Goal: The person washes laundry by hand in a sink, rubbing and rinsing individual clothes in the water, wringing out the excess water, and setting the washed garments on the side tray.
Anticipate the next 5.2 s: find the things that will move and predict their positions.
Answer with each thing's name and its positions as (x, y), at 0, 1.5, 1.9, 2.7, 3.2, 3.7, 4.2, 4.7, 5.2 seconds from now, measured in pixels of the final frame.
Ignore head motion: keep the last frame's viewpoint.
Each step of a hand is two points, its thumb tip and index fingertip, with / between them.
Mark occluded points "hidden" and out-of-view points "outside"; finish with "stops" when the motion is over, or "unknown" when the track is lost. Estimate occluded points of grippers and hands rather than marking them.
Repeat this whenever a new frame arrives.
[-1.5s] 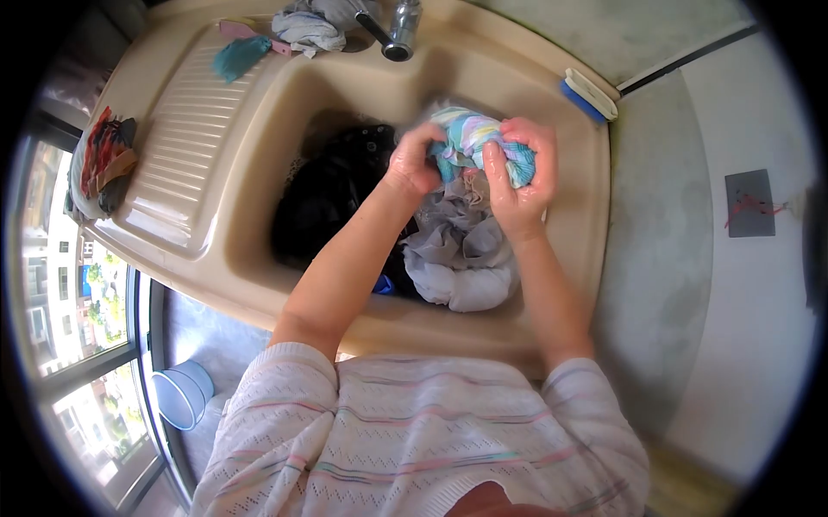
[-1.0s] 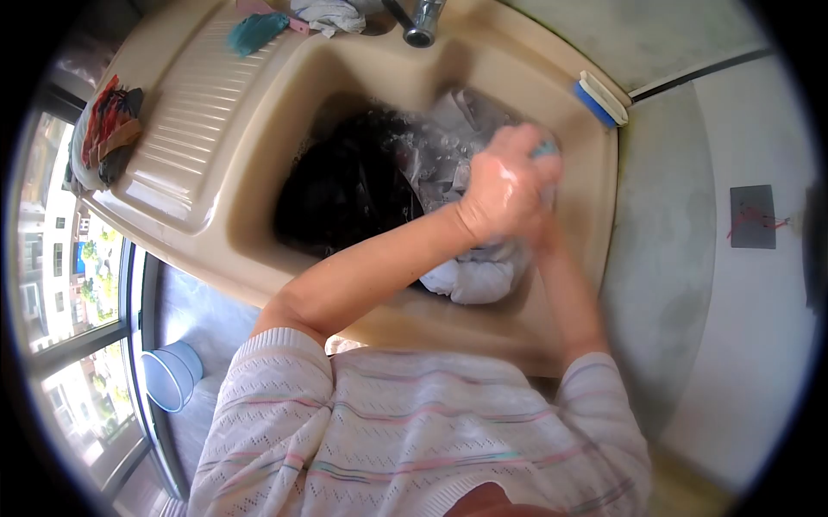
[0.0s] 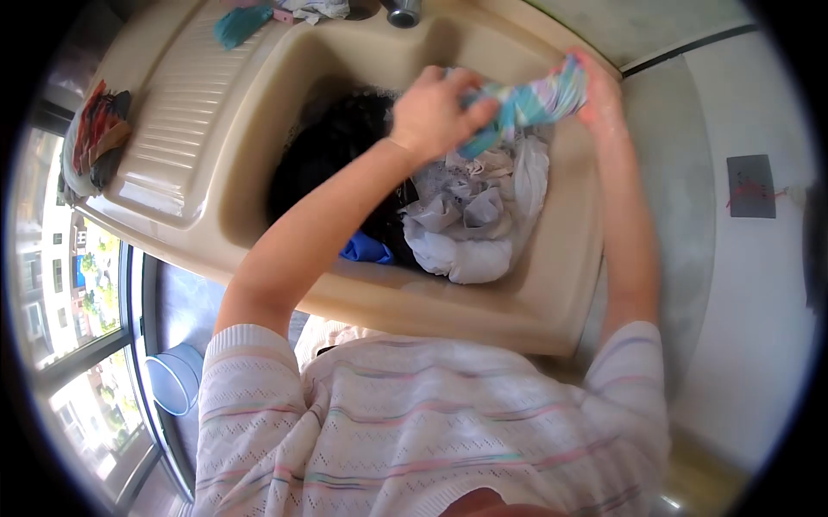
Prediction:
teal plaid garment: (520, 105) (109, 126) (127, 117) (121, 128) stops
white garment: (471, 255) (471, 255) (471, 255) (450, 191) (440, 163) (437, 176) (435, 204) (443, 184) (431, 207)
left hand: (490, 107)/(473, 92) (128, 140)/(116, 116) (120, 120)/(111, 101) unknown
right hand: (576, 50)/(566, 50) (520, 132)/(516, 127) (516, 177)/(528, 152) unknown

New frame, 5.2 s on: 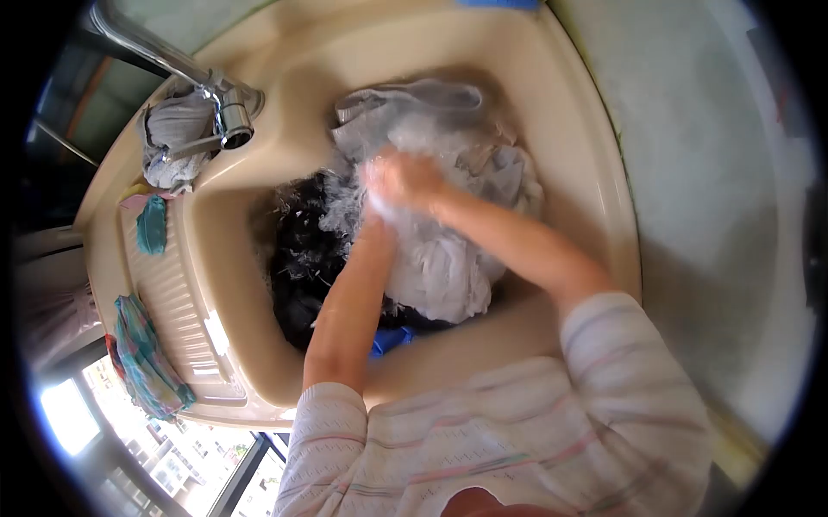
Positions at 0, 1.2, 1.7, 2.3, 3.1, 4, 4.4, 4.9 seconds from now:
white garment: (431, 239) (404, 229) (411, 223) (417, 128) (404, 188) (408, 191) (412, 201) (403, 173)
left hand: (380, 175)/(396, 166) (371, 203)/(391, 200) (378, 202)/(396, 198) (363, 85)/(355, 75) (349, 111)/(383, 106) (403, 148)/(378, 134) (365, 132)/(390, 129) (374, 186)/(349, 168)
right hand: (369, 186)/(373, 180) (449, 177)/(454, 174) (467, 216)/(473, 209) (518, 69)/(504, 42) (370, 177)/(378, 164) (426, 132)/(440, 91) (381, 163)/(398, 149) (444, 96)/(456, 62)

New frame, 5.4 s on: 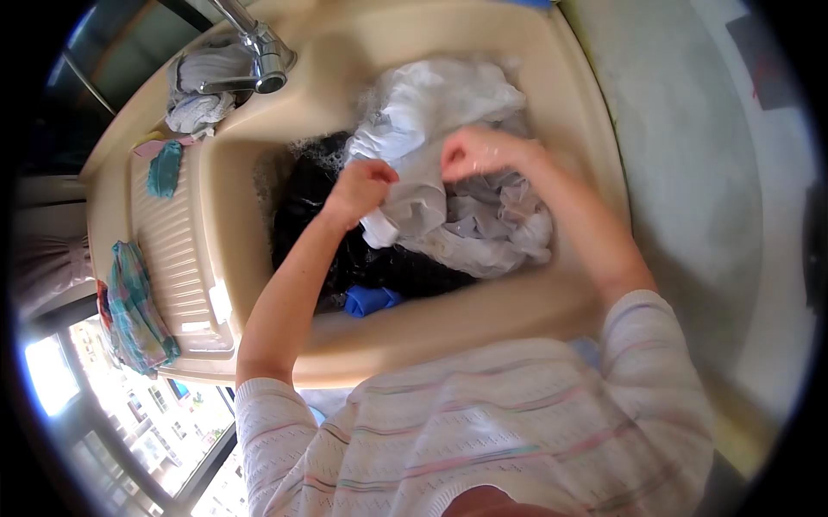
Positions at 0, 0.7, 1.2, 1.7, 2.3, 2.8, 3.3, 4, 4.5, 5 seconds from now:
white garment: (417, 136) (421, 135) (419, 121) (417, 112) (415, 103) (425, 98) (438, 104) (423, 123) (427, 115) (432, 118)
left hand: (384, 192)/(395, 185) (350, 146)/(352, 131) unknown
right hand: (449, 178)/(451, 171) (436, 174)/(434, 152) unknown

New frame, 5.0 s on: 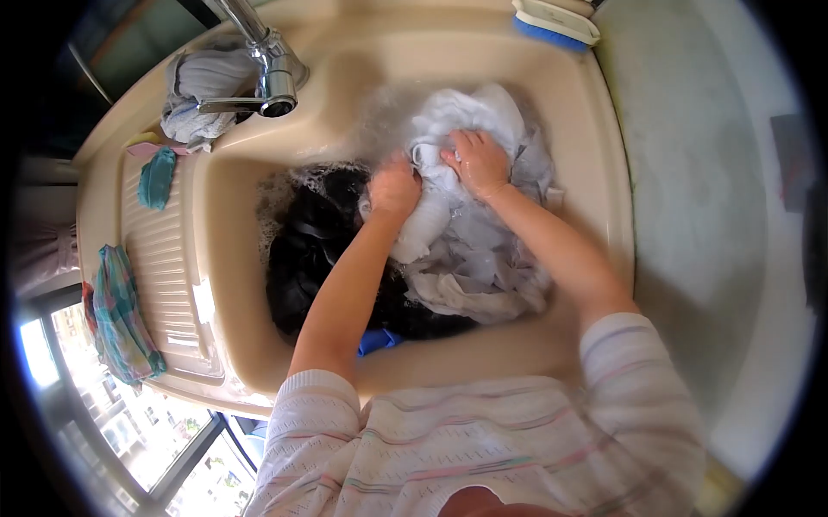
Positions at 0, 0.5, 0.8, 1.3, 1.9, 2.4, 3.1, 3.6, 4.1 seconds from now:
white garment: (446, 155) (421, 171) (420, 176) (423, 161) (442, 183) (437, 178) (469, 133) (483, 28) (424, 129)
left hand: (415, 169)/(401, 156) (366, 169)/(373, 159) (353, 187)/(363, 174) (398, 142)/(407, 151) (433, 229)/(433, 206) (425, 200)/(436, 196) (358, 248)/(363, 232) (358, 252)/(364, 239) (363, 253)/(367, 241)
right hand: (447, 150)/(454, 136) (488, 132)/(486, 120) (543, 142)/(541, 128) (449, 155)/(443, 146) (474, 207)/(447, 185) (444, 225)/(428, 175) unknown

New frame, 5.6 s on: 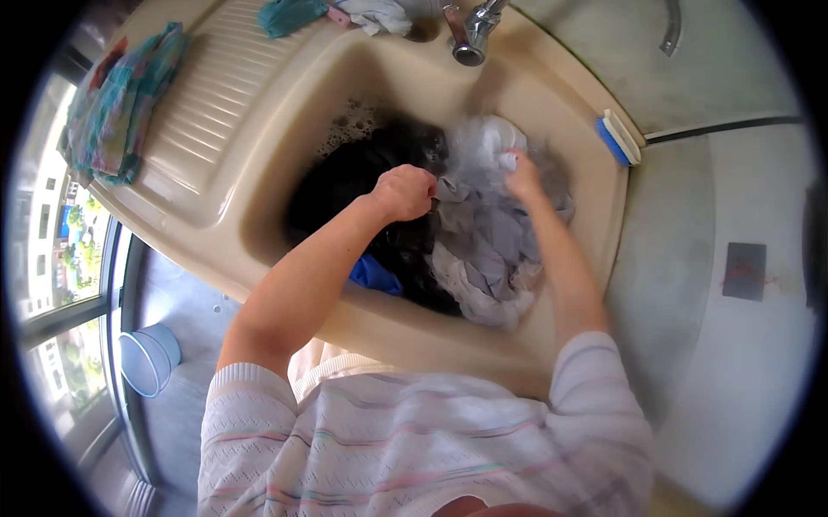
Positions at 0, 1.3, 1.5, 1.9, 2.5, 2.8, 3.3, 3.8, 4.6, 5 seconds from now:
white garment: (489, 147) (557, 54) (524, 89) (554, 164) (589, 200) (606, 190) (542, 199) (519, 201) (497, 205) (533, 203)
left hand: (423, 200)/(427, 195) (515, 76)/(511, 29) (546, 96)/(547, 46) (609, 150)/(627, 98) (528, 226)/(537, 205) (481, 212)/(491, 184) (527, 180)/(542, 202) (534, 226)/(534, 231) (484, 264)/(469, 240) (544, 215)/(568, 239)
right hand: (507, 163)/(514, 147) (752, 161)/(744, 146) (582, 183)/(579, 175) (520, 186)/(542, 123) (678, 161)/(655, 119) (692, 170)/(665, 118) (597, 136)/(587, 122) (523, 136)/(518, 143) (511, 150)/(515, 153) (613, 171)/(582, 129)

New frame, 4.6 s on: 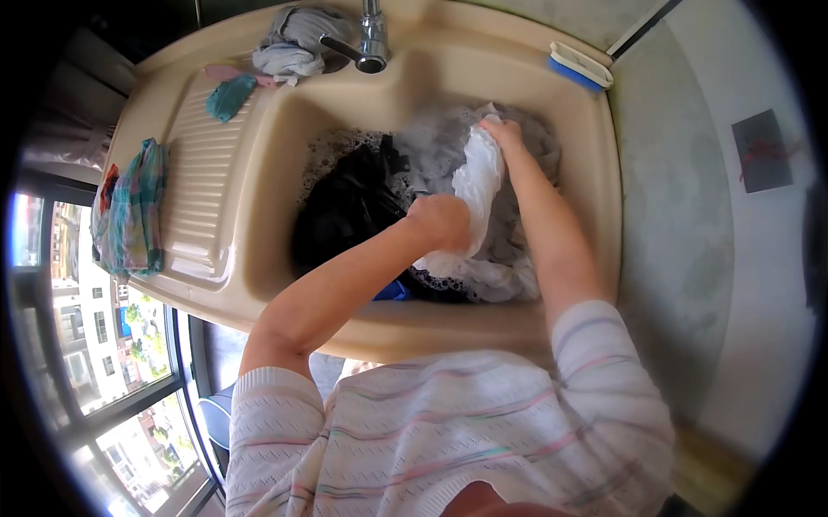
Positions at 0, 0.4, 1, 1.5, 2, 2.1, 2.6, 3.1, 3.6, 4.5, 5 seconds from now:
white garment: (476, 181) (474, 168) (472, 158) (445, 112) (449, 65) (458, 74) (449, 176) (466, 143) (454, 201) (426, 129) (443, 143)
left hand: (463, 244)/(445, 225) (442, 179)/(506, 190) (462, 204)/(453, 196) (434, 183)/(429, 160) (353, 129)/(404, 115) (340, 112)/(390, 103) (511, 219)/(519, 200) (369, 122)/(398, 112) (538, 239)/(536, 230) (407, 128)/(451, 133) (372, 112)/(385, 100)
right hand: (480, 122)/(489, 123) (564, 100)/(515, 73) (490, 85)/(497, 79) (476, 22)/outside (471, 11)/outside (534, 30)/outside (441, 137)/(441, 130) (552, 71)/(518, 47) (439, 160)/(434, 150) (377, 64)/(389, 43) (529, 111)/(529, 111)

